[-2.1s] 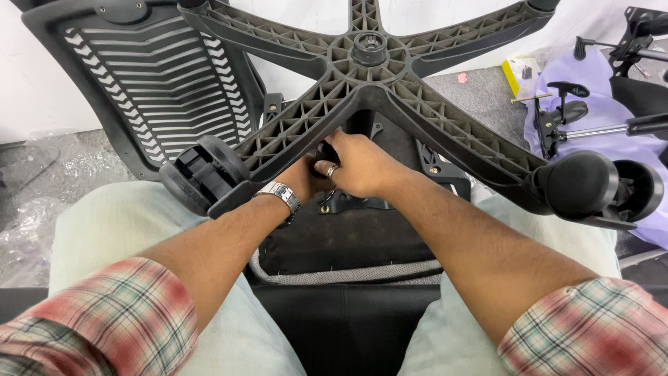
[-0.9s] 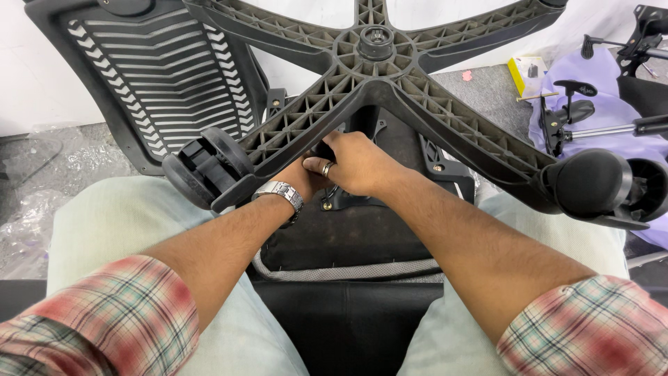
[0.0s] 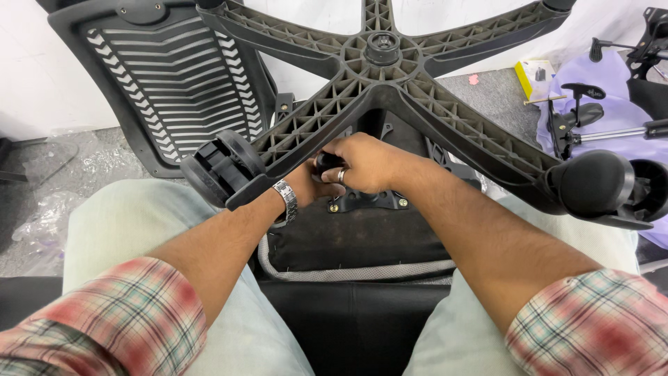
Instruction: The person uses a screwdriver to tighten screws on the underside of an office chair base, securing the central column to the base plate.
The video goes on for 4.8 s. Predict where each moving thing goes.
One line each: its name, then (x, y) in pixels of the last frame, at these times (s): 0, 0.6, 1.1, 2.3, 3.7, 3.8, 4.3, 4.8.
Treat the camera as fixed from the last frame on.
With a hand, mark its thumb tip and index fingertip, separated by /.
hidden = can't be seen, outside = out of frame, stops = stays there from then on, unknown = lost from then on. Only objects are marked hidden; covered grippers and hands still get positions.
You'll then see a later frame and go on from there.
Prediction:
right hand: (324, 180)/(317, 158) (323, 178)/(323, 151) (314, 178)/(328, 150) (319, 184)/(312, 151) (321, 180)/(334, 151) (320, 179)/(336, 160) (317, 178)/(317, 141) (318, 175)/(326, 148)

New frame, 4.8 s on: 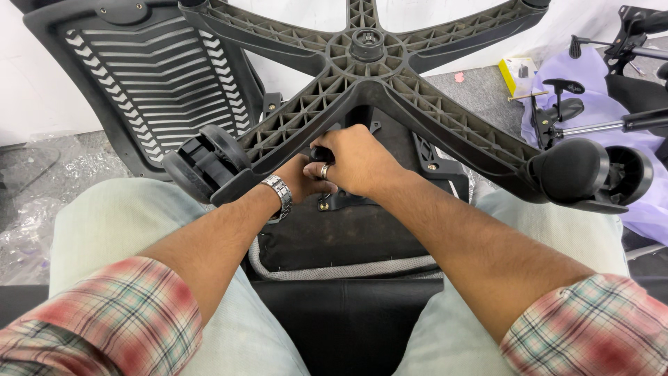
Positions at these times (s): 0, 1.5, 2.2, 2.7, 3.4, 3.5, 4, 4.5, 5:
left hand: (338, 192)/(323, 183) (335, 194)/(328, 170) (334, 194)/(326, 178) (338, 196)/(333, 163) (330, 195)/(313, 182) (332, 194)/(319, 179) (334, 197)/(328, 174) (336, 197)/(328, 160) (337, 193)/(333, 153)
right hand: (307, 174)/(314, 146) (315, 178)/(313, 146) (310, 180)/(313, 149) (314, 182)/(302, 155) (305, 176)/(318, 157) (304, 174)/(316, 153) (302, 179)/(313, 155) (308, 176)/(305, 149) (320, 177)/(306, 155)

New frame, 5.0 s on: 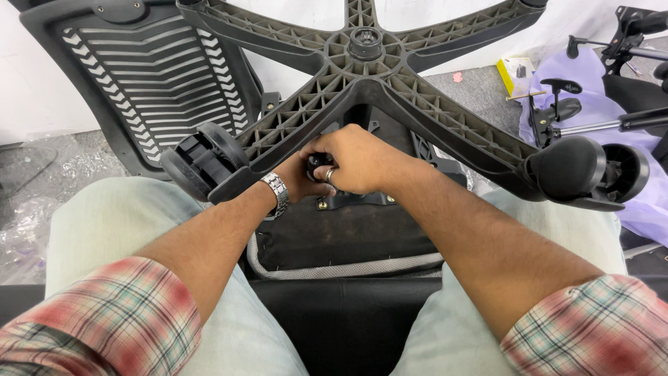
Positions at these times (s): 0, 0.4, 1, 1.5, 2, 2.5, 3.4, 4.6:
left hand: (336, 193)/(331, 153) (332, 194)/(318, 181) (333, 194)/(319, 183) (339, 190)/(314, 166) (333, 191)/(317, 181) (335, 190)/(321, 181) (336, 193)/(315, 181) (334, 194)/(323, 183)
right hand: (319, 177)/(305, 155) (308, 175)/(315, 151) (310, 173)/(315, 146) (310, 172)/(328, 147) (317, 173)/(311, 148) (320, 174)/(312, 147) (307, 173)/(323, 147) (313, 176)/(300, 149)

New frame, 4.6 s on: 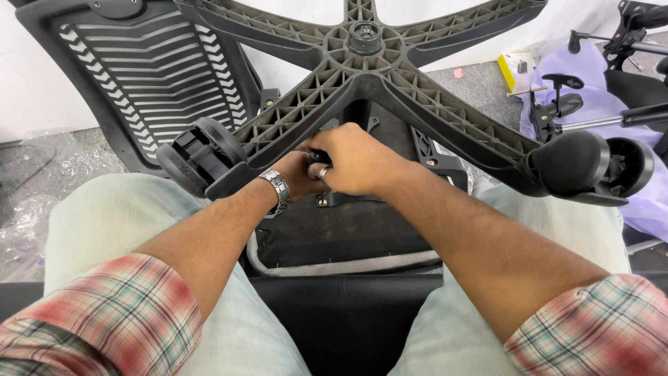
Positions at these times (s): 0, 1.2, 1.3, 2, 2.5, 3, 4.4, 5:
left hand: (334, 191)/(322, 180) (333, 193)/(319, 181) (339, 192)/(326, 148) (339, 191)/(336, 160) (338, 191)/(328, 158) (337, 190)/(332, 165) (340, 189)/(324, 143) (337, 187)/(326, 173)
right hand: (313, 172)/(300, 146) (313, 175)/(312, 154) (317, 176)/(305, 155) (312, 172)/(301, 146) (315, 176)/(308, 150) (316, 173)/(307, 145) (321, 173)/(306, 150) (313, 168)/(322, 147)

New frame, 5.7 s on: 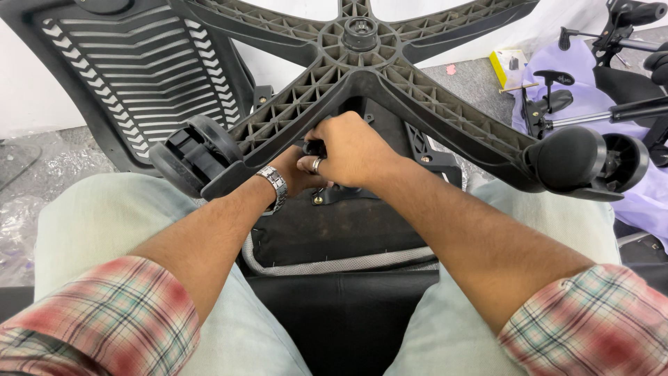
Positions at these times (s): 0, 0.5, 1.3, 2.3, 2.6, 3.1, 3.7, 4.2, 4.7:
left hand: (330, 186)/(314, 180) (330, 186)/(310, 177) (328, 186)/(311, 181) (328, 180)/(318, 167) (328, 181)/(312, 174) (330, 187)/(325, 167) (332, 187)/(322, 174) (331, 187)/(319, 175) (331, 186)/(316, 174)

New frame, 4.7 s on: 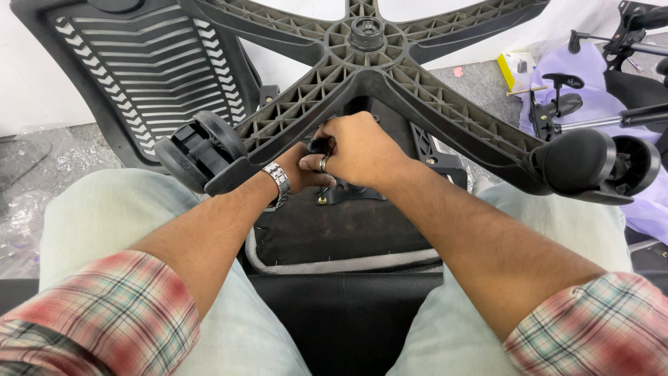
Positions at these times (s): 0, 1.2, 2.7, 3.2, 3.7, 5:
left hand: (336, 185)/(322, 173) (335, 185)/(328, 167) (337, 187)/(321, 170) (339, 188)/(334, 149) (337, 188)/(326, 179) (337, 188)/(321, 178)
right hand: (308, 168)/(321, 144) (304, 169)/(308, 136) (309, 163)/(325, 149) (326, 170)/(315, 152) (316, 168)/(321, 146) (313, 165)/(326, 150)

